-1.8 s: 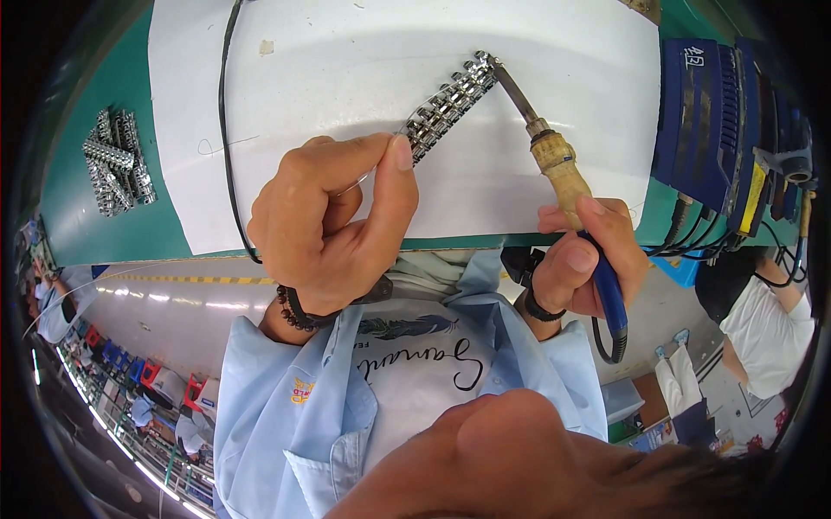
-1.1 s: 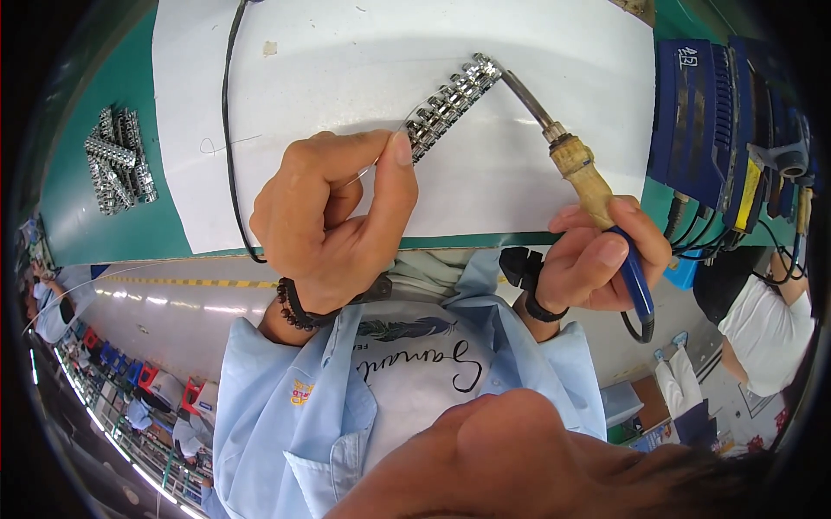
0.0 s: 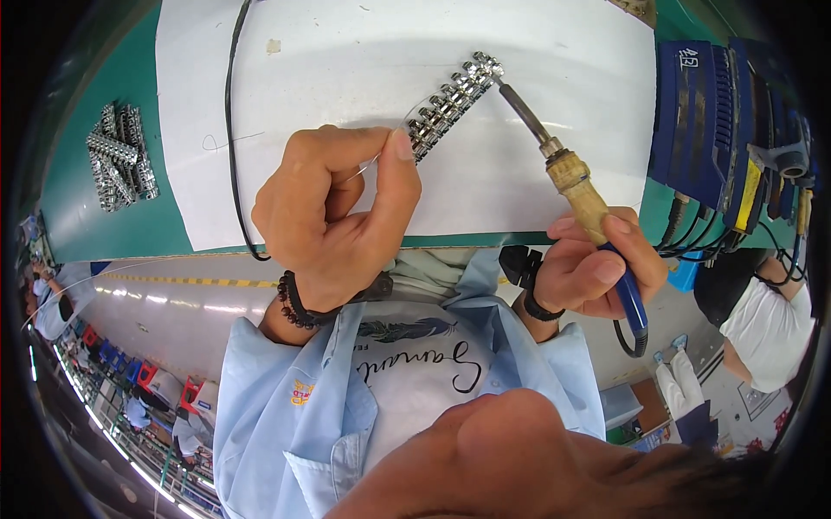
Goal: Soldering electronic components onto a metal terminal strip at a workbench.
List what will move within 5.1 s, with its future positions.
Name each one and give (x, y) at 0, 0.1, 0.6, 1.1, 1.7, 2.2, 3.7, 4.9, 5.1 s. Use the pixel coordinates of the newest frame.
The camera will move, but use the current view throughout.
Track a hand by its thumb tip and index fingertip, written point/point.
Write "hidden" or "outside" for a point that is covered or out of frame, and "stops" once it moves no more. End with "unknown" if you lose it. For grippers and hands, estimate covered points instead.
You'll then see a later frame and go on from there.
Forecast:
soldering iron with blue and tan handle: (583, 199) (577, 197) (557, 185) (572, 196) (559, 193) (565, 209) (542, 204) (530, 217) (525, 214)
left hand: (395, 136)/(381, 146) (395, 136)/(381, 146) (395, 135)/(384, 140) (394, 144)/(381, 151) (392, 140)/(380, 145) (390, 144)/(376, 151) (395, 146)/(382, 154) stops
right hand: (610, 264)/(624, 218) (600, 264)/(617, 216) (567, 251)/(594, 197) (598, 260)/(611, 208) (583, 255)/(597, 205) (591, 274)/(605, 221) (566, 263)/(580, 216) (542, 290)/(566, 226) (536, 291)/(560, 223)

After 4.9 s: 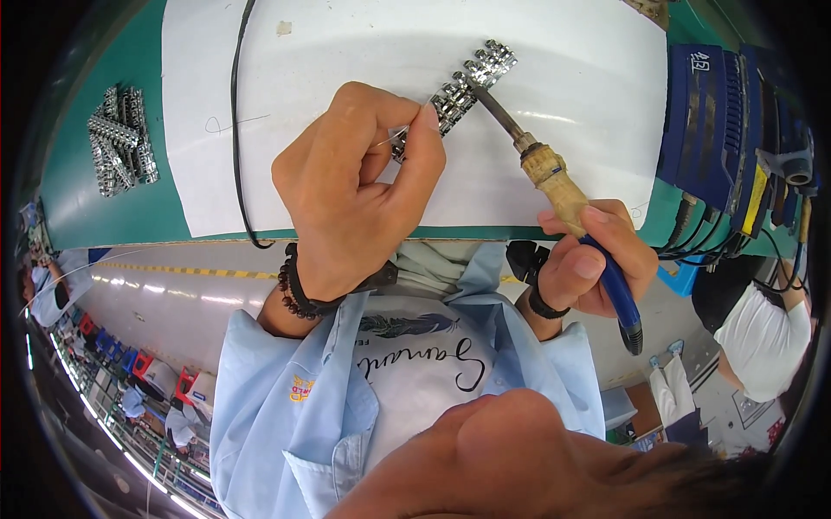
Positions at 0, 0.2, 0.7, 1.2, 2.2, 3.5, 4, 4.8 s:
soldering iron with blue and tan handle: (562, 193) (557, 189) (573, 199) (555, 181) (546, 284) (536, 229) (524, 217) (522, 223)
thin solder wire: (421, 110) (421, 105) (410, 116) (414, 102) (377, 200) (376, 159) (373, 159) (368, 158)
left hand: (419, 120)/(407, 128) (420, 115)/(408, 123) (413, 120)/(398, 128) (412, 110)/(399, 119) (377, 201)/(366, 211) (379, 166)/(367, 171) unknown
right hand: (575, 269)/(596, 205) (571, 270)/(591, 202) (592, 273)/(609, 215) (579, 251)/(593, 196) (564, 341)/(585, 299) (556, 292)/(573, 245) (546, 280)/(563, 235) (544, 282)/(559, 237)

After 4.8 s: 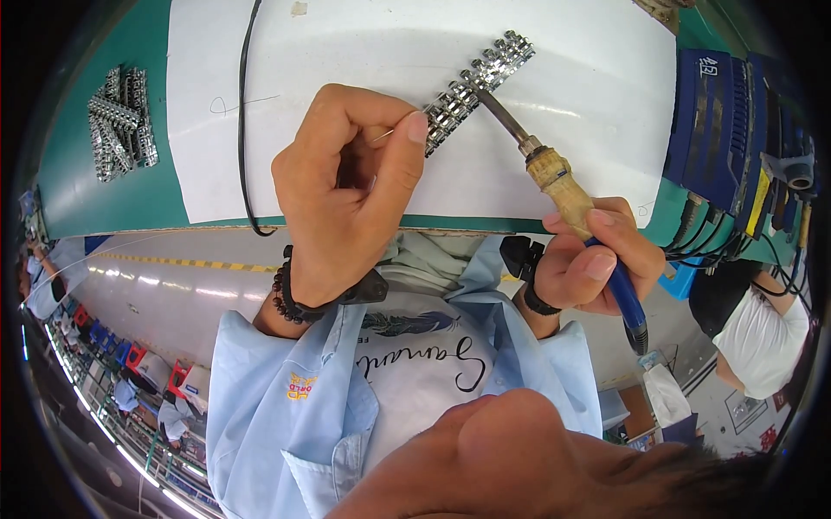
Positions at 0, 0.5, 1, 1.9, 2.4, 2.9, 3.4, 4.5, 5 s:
soldering iron with blue and tan handle: (569, 197) (572, 195) (572, 253) (542, 190) (517, 181) (547, 204) (548, 207) (598, 244) (622, 138)
thin solder wire: (409, 118) (397, 114) hidden hidden hidden hidden hidden (371, 155) (362, 103)
metal terminal strip with components: (467, 91) (467, 91) (467, 91) (467, 91) (467, 91) (467, 91) (467, 91) (471, 61) (447, 39)
left hand: (415, 123)/(400, 130) (405, 120)/(389, 128) (433, 136)/(422, 141) (460, 94)/(451, 100) (435, 94)/(425, 102) (433, 100)/(425, 108) (435, 100)/(424, 108) (382, 148)/(374, 167) (340, 116)/(342, 131)
right hand: (593, 258)/(604, 214) (603, 263)/(612, 216) (586, 314)/(602, 257) (545, 235)/(571, 200) (515, 234)/(541, 191) (564, 253)/(565, 215) (568, 261)/(568, 223) (622, 314)/(629, 263) (572, 192)/(590, 144)

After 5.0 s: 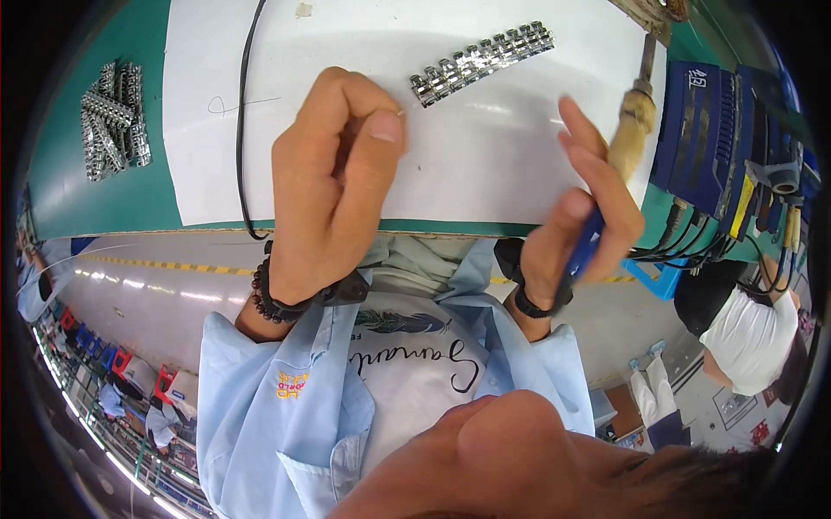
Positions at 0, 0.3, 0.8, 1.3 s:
soldering iron with blue and tan handle: (623, 153) (545, 137) (525, 134) (557, 170)
thin solder wire: (400, 112) (386, 168) (375, 180) (398, 208)
metal terminal strip with components: (482, 60) (468, 90) (438, 95) (435, 96)
left hand: (379, 122)/(380, 137) (369, 174)/(374, 182) (359, 185)/(350, 187) (376, 208)/(378, 210)
right hand: (582, 198)/(596, 157) (477, 175)/(507, 149) (437, 188)/(482, 150) (451, 200)/(497, 176)

